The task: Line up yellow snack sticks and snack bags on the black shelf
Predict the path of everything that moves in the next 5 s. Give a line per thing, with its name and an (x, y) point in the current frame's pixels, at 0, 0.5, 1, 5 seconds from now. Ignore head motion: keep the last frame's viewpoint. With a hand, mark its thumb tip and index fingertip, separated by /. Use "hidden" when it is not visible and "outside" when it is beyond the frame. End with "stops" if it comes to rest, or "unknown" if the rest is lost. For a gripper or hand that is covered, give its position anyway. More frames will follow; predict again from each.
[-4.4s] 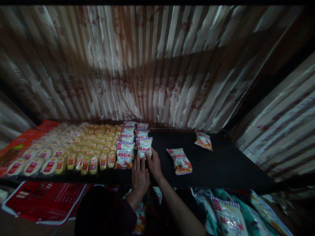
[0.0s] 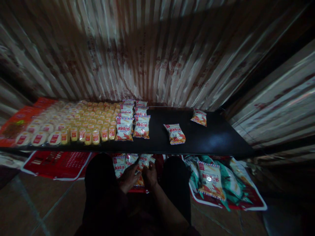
white and orange snack bag with striped edges: (143, 165) (142, 164) (139, 166) (135, 168)
left hand: (140, 172)/(140, 165) (138, 170)/(139, 164) (133, 167)/(133, 164) (135, 168)/(133, 163)

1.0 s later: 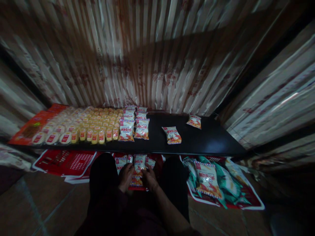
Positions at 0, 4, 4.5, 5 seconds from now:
right hand: (142, 169)/(145, 163) (140, 168)/(138, 164) unknown

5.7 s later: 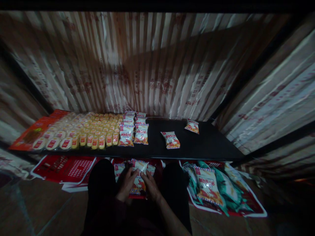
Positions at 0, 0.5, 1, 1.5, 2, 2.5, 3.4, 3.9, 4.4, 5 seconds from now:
white and orange snack bag with striped edges: (139, 173) (143, 172) (137, 169) (142, 166) (143, 163) (144, 161) (142, 156) (141, 156) (143, 153) (144, 150)
left hand: (138, 170)/(136, 167) (143, 169)/(139, 164) (134, 159)/(135, 163) (139, 161)/(140, 162) (141, 165)/(139, 161) (141, 164)/(139, 160) (142, 153)/(141, 152) (136, 152)/(139, 153) (138, 151)/(138, 149) (140, 154)/(138, 148)
right hand: (142, 173)/(140, 168) (147, 164)/(143, 166) (144, 167)/(140, 166) (147, 168)/(145, 166) (150, 165)/(146, 163) (149, 164)/(147, 161) (145, 165)/(146, 154) (146, 166)/(143, 156) (145, 163)/(147, 152) (146, 157)/(147, 152)

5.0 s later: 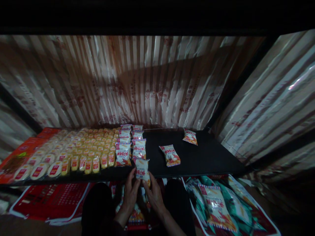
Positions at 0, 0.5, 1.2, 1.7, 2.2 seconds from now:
white and orange snack bag with striped edges: (142, 171) (141, 168) (141, 160) stops
left hand: (138, 177)/(135, 169) (138, 176)/(136, 166) (138, 169)/(136, 159) (137, 170)/(136, 159) (137, 172)/(136, 160)
right hand: (145, 180)/(146, 172) (144, 174)/(146, 166) (144, 164)/(145, 158) stops

